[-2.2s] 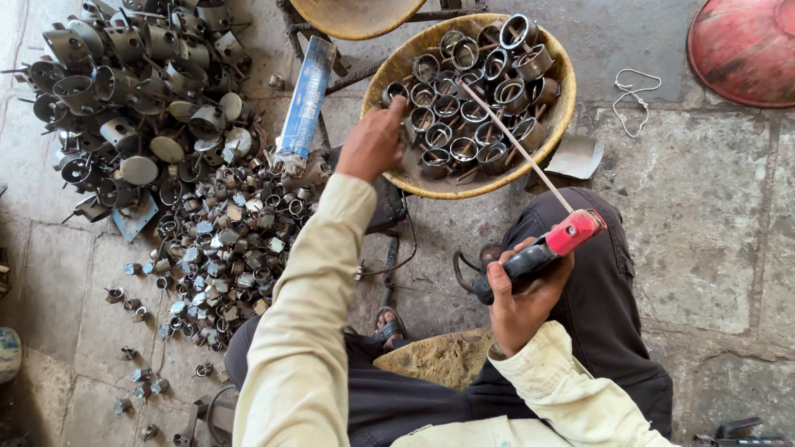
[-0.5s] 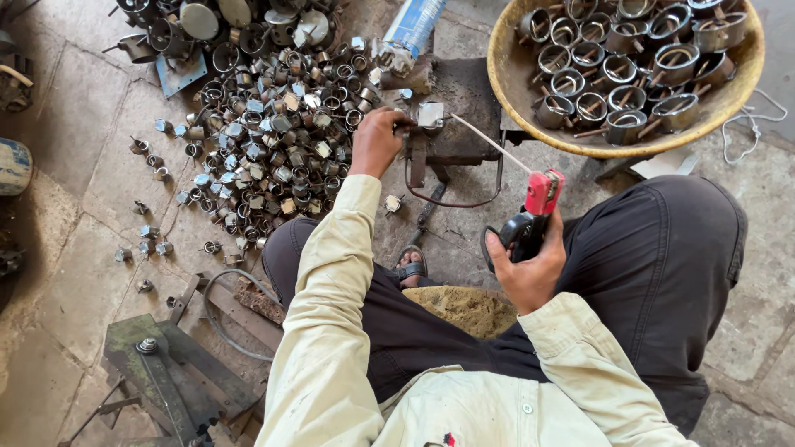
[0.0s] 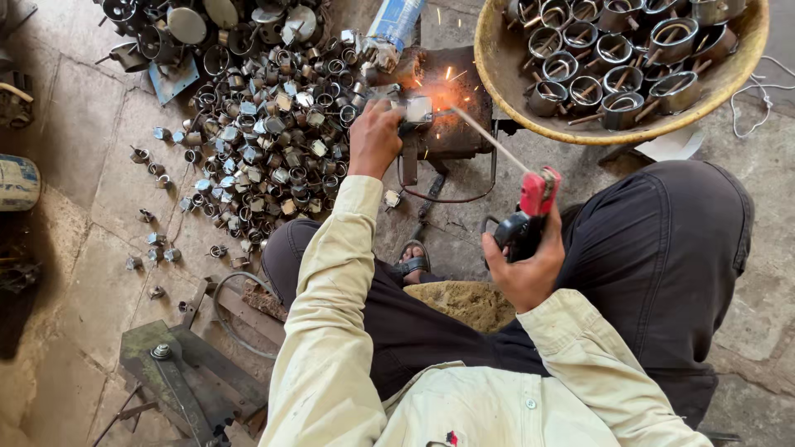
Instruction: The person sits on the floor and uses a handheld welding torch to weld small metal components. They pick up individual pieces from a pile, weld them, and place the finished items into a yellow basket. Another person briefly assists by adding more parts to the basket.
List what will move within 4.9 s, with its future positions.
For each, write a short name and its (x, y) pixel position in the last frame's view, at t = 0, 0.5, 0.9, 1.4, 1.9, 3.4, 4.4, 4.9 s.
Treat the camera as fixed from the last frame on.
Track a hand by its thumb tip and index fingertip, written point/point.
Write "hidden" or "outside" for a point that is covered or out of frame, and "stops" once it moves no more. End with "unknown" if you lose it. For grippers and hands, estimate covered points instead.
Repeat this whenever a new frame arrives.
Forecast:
red and black welding electrode holder with rod: (530, 217) (522, 214) (521, 213) (550, 207) (512, 223) (484, 213) (517, 218) (522, 213)
left hand: (391, 125)/(403, 114) (392, 127)/(402, 118) (389, 126)/(401, 116) (392, 126)/(403, 111) (388, 122)/(398, 107) (415, 131)/(418, 119) (387, 127)/(395, 117) (391, 123)/(395, 116)
right hand: (488, 236)/(547, 192) (481, 236)/(538, 191) (481, 235)/(534, 193) (529, 218)/(540, 199) (491, 244)/(524, 198) (474, 239)/(488, 205) (485, 236)/(521, 194) (486, 236)/(516, 191)

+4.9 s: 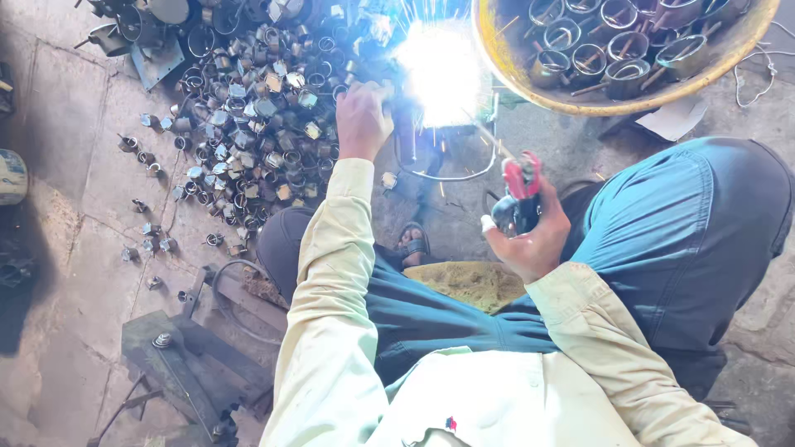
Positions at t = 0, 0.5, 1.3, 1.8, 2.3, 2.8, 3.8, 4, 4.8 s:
red and black welding electrode holder with rod: (523, 196) (519, 193) (523, 195) (521, 195) (523, 195) (537, 188) (527, 199) stops
right hand: (487, 221)/(517, 173) (486, 217)/(521, 173) (486, 217)/(526, 172) (485, 217)/(524, 172) (486, 218)/(526, 170) (500, 209)/(527, 186) (485, 218)/(522, 194) stops

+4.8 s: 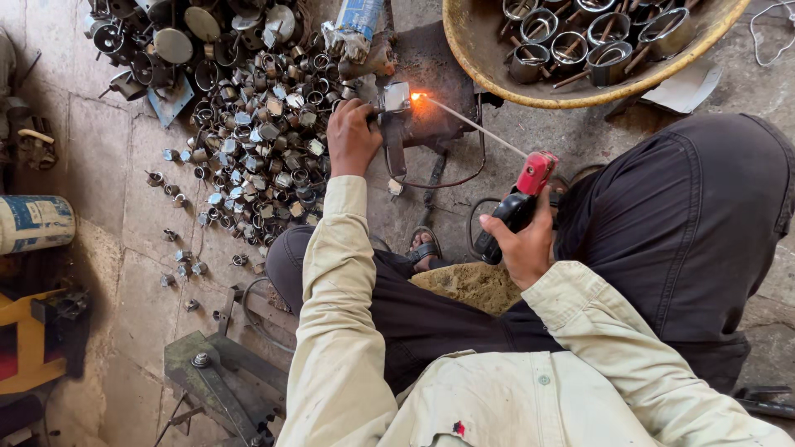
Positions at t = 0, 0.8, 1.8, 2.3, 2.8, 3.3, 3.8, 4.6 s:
red and black welding electrode holder with rod: (524, 196) (521, 194) (517, 194) (540, 193) (547, 185) (702, 196) (758, 211) (552, 204)
small metal cup with flat plate and pin: (396, 98) (396, 96) (391, 97) (391, 103) (387, 109) (291, 80) hidden hidden
small metal cup with flat plate and pin: hidden hidden hidden hidden hidden hidden outside (391, 110)
left hand: (371, 121)/(373, 110) (373, 121)/(375, 110) (372, 121)/(377, 109) (371, 122)/(372, 119) (376, 120)/(370, 120) (407, 86)/(405, 50) (630, 24)/outside (377, 118)/(375, 118)
right hand: (484, 218)/(513, 194) (480, 216)/(509, 191) (475, 220)/(506, 192) (493, 217)/(532, 179) (497, 203)/(545, 164) (630, 196)/(716, 170) (677, 205)/(774, 180) (507, 229)/(550, 186)

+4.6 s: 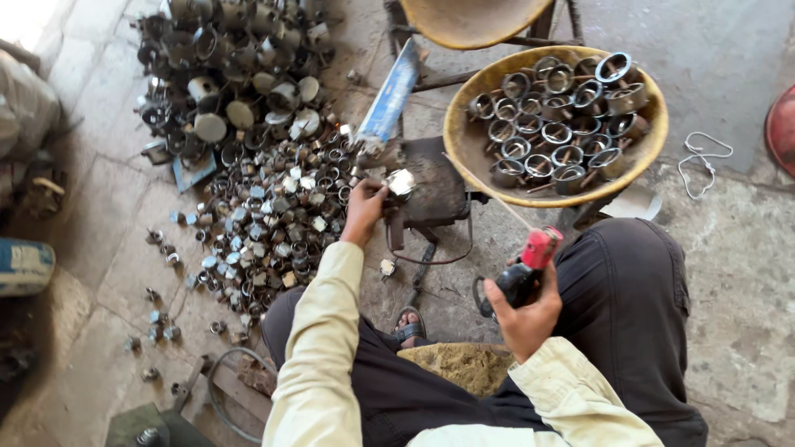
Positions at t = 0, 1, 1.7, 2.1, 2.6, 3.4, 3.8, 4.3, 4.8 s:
red and black welding electrode holder with rod: (528, 268) (498, 257) (492, 251) (489, 251) (488, 252) (493, 251) (489, 249) (504, 246) (509, 245)
small metal cup with flat plate and pin: (400, 183) (408, 170) stops
left hand: (387, 187)/(385, 187) (388, 185)/(391, 173) (386, 183)/(389, 171) (380, 186)/(392, 175) (384, 187)/(393, 177) stops
right hand: (489, 286)/(527, 254) (460, 274)/(508, 245) (459, 268)/(498, 235) (456, 267)/(493, 231) (456, 268)/(492, 231) (460, 266)/(504, 231) (457, 265)/(494, 229) (469, 262)/(499, 237) (476, 260)/(497, 243)

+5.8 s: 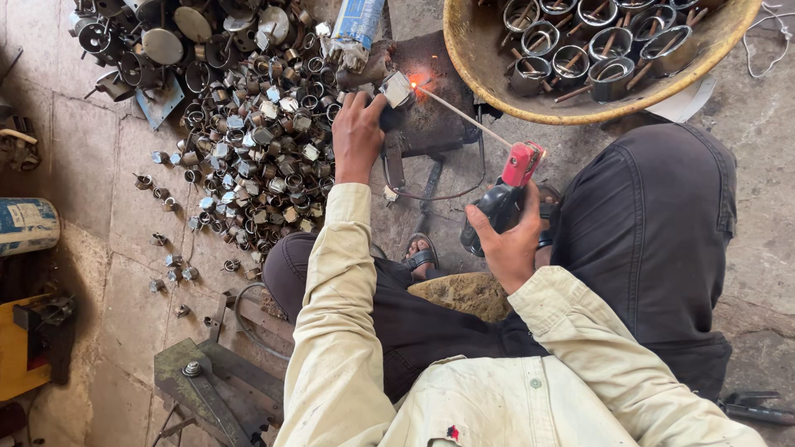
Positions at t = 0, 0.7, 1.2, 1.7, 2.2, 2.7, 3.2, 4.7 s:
red and black welding electrode holder with rod: (511, 187) (509, 184) (505, 184) (504, 184) (529, 176) (578, 161) (693, 59) (704, 32)
small metal cup with flat plate and pin: (396, 89) (397, 89) (397, 89) (396, 88) (388, 97) (391, 108) (262, 132) hidden
left hand: (370, 124)/(380, 103) (380, 123)/(383, 103) (373, 121)/(383, 102) (371, 116)/(383, 102) (367, 118)/(370, 101) (366, 129)/(367, 100) (315, 129)/(281, 85) (566, 23)/outside
right hand: (470, 210)/(507, 176) (472, 206)/(501, 180) (466, 207)/(501, 175) (465, 207)/(500, 176) (488, 197)/(522, 164) (537, 181)/(570, 143) (677, 66)/(672, 38) (638, 51)/(662, 47)

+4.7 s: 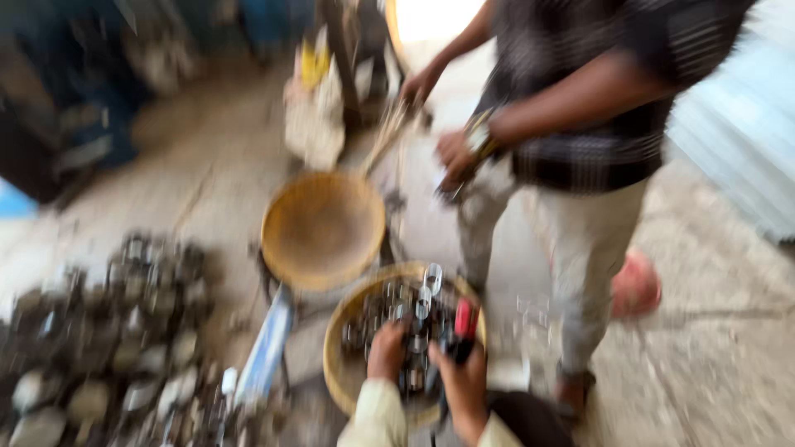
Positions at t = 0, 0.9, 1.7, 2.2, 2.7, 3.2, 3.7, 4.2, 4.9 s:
red and black welding electrode holder with rod: (462, 338) (464, 362) (492, 377) (494, 387) (489, 398) outside outside outside outside
small metal cup with flat plate and pin: hidden (373, 386) (376, 407) (376, 419) (315, 412) (277, 414) stops
left hand: (404, 338)/(409, 321) (365, 402)/(364, 388) (371, 420)/(369, 407) (375, 432)/(375, 418) (313, 416)/(310, 408) (261, 423)/(260, 423) (258, 430)/(260, 418) (253, 437)/(256, 425) (251, 439)/(258, 416)
right hand: (434, 350)/(448, 347) (437, 368)/(457, 356) (488, 363)/(487, 366) (490, 373)/(489, 372) (483, 386)/(484, 381) outside outside/(347, 435) outside/(346, 438) outside/(338, 443)

